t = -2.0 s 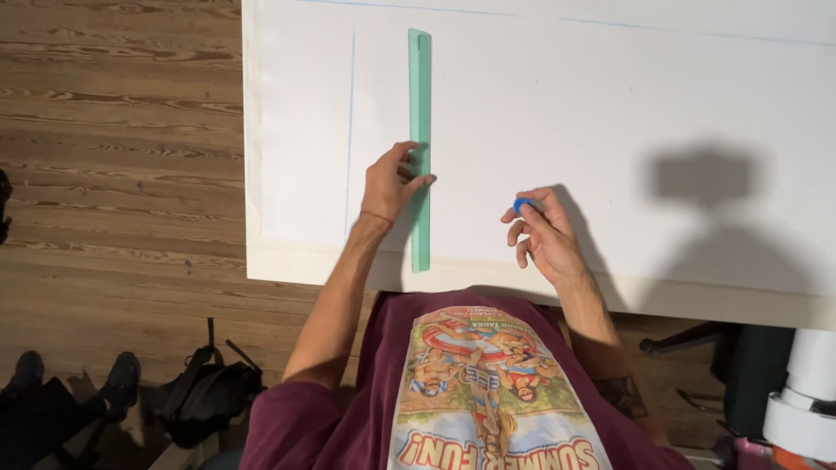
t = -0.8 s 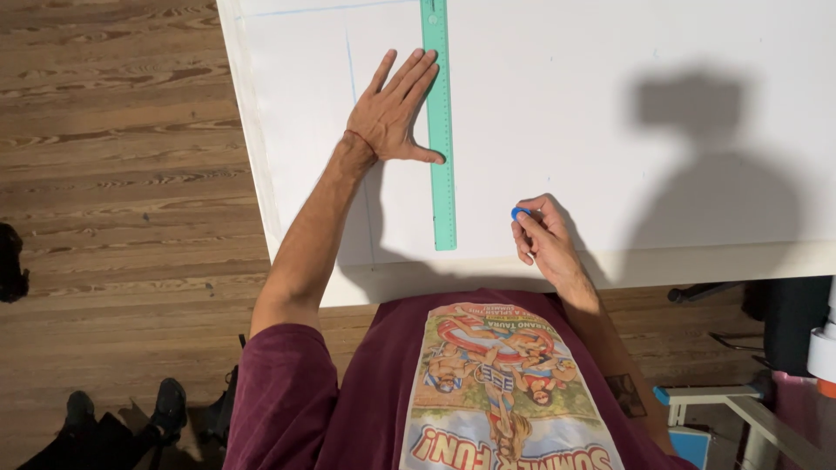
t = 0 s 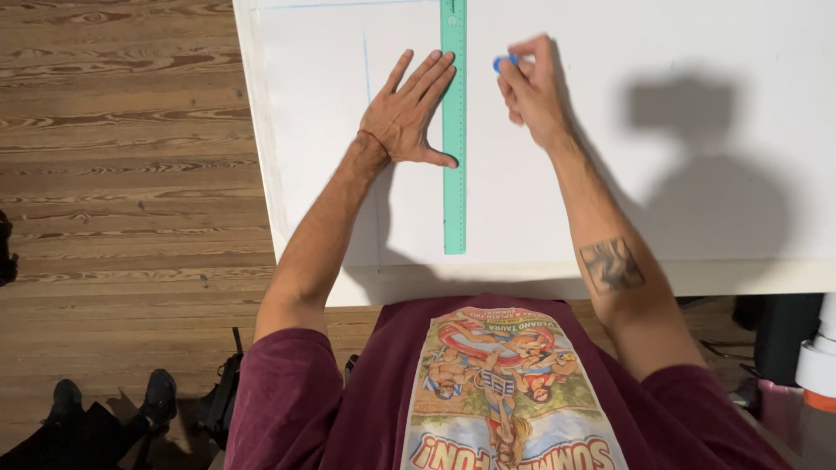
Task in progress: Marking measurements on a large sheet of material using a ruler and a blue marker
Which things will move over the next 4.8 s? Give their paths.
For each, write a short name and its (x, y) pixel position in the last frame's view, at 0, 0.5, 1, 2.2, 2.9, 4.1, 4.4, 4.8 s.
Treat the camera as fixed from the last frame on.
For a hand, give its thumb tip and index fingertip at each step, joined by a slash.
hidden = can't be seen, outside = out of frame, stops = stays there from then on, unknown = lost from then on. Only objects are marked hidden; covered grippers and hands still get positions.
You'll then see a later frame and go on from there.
green plastic ruler: (455, 127) (450, 128) (450, 126) (447, 125) (446, 134) (448, 162) stops
small blue chalk marker: (504, 63) (476, 3) outside (473, 45) (494, 162) (468, 211) (467, 260) (470, 175)
left hand: (459, 171)/(453, 65) (458, 175)/(450, 70) (457, 173)/(449, 67) (454, 174)/(446, 66) (455, 180)/(446, 73) (455, 204)/(447, 98) stops
right hand: (501, 60)/(512, 54) (476, 0)/outside outside (468, 43)/(473, 37) (492, 161)/(502, 158) (465, 207)/(469, 210) (463, 260)/(467, 261) (463, 174)/(468, 170)

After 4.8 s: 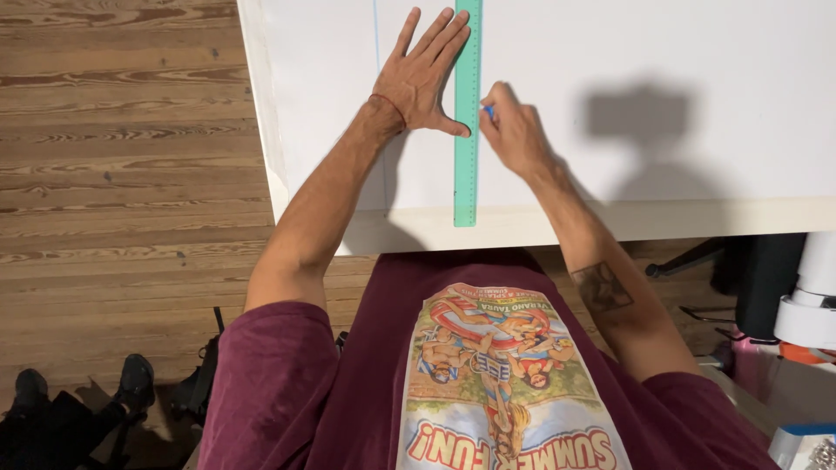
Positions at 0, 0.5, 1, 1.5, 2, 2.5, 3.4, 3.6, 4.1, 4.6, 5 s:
green plastic ruler: (466, 98) (457, 111) (566, 72) (575, 60) (572, 61) (571, 60) (565, 65) (567, 63) (566, 59) stops
small blue chalk marker: (489, 111) (657, 165) (686, 138) (662, 126) outside outside outside outside (596, 1) (576, 143) (594, 10)
left hand: (477, 143)/(467, 25) (467, 153)/(450, 41) (569, 117)/outside (579, 106)/outside (579, 104)/outside stops
right hand: (481, 110)/(487, 105) (664, 162)/(670, 166) (688, 134)/(693, 135) (666, 122)/(670, 124) outside outside outside outside (587, 3)/outside (571, 147)/(578, 145) (584, 7)/(595, 5)

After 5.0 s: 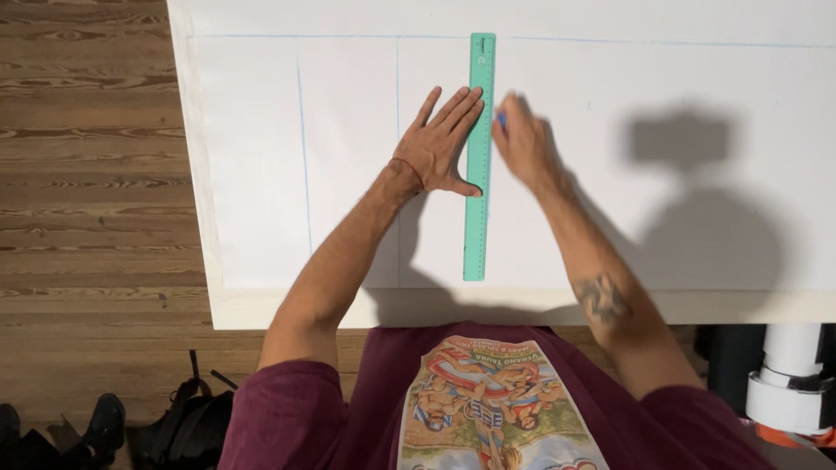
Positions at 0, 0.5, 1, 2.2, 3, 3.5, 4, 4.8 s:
green plastic ruler: (478, 158) (479, 159) (480, 155) (479, 194) (456, 211) (545, 204) (576, 167) (584, 166)
small blue chalk marker: (502, 120) (505, 66) (492, 258) (496, 236) (588, 283) (662, 266) (662, 261) (642, 246)
left hand: (485, 199)/(481, 101) (485, 199)/(481, 101) (479, 195)/(483, 95) (487, 237)/(481, 135) (469, 253)/(457, 157) (549, 239)/(556, 150) (578, 207)/(588, 107) (586, 209)/(591, 107)
right hand: (494, 117)/(502, 116) (499, 62)/(505, 61) (490, 260)/(492, 260) (491, 236)/(497, 236) (586, 283)/(595, 280) (662, 267)/(669, 265) (661, 264)/(667, 262) (641, 250)/(648, 247)

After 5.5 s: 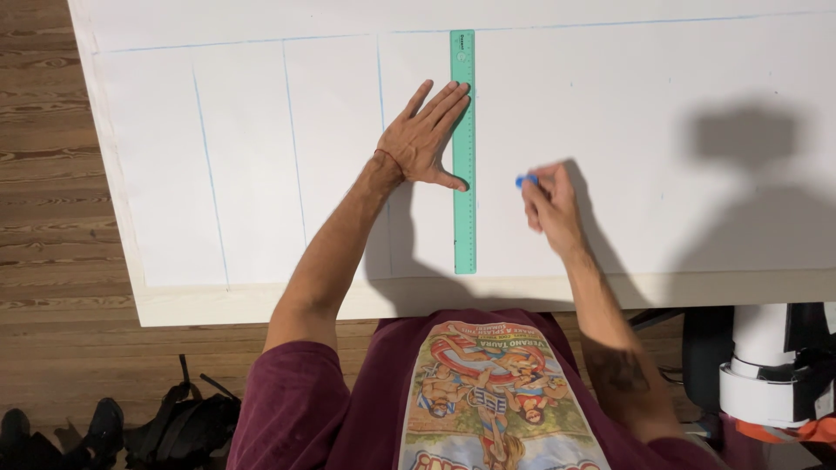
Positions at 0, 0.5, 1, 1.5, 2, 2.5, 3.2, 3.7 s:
small blue chalk marker: (526, 180) (493, 34) (485, 20) (482, 120) (486, 17) (485, 170) (487, 201) (488, 222)
right hand: (526, 182)/(532, 177) (493, 29)/(499, 29) (481, 19)/(486, 18) (476, 121)/(482, 119) (479, 16)/(483, 14) (479, 170)/(486, 169) (480, 193)/(481, 199) (484, 224)/(489, 225)

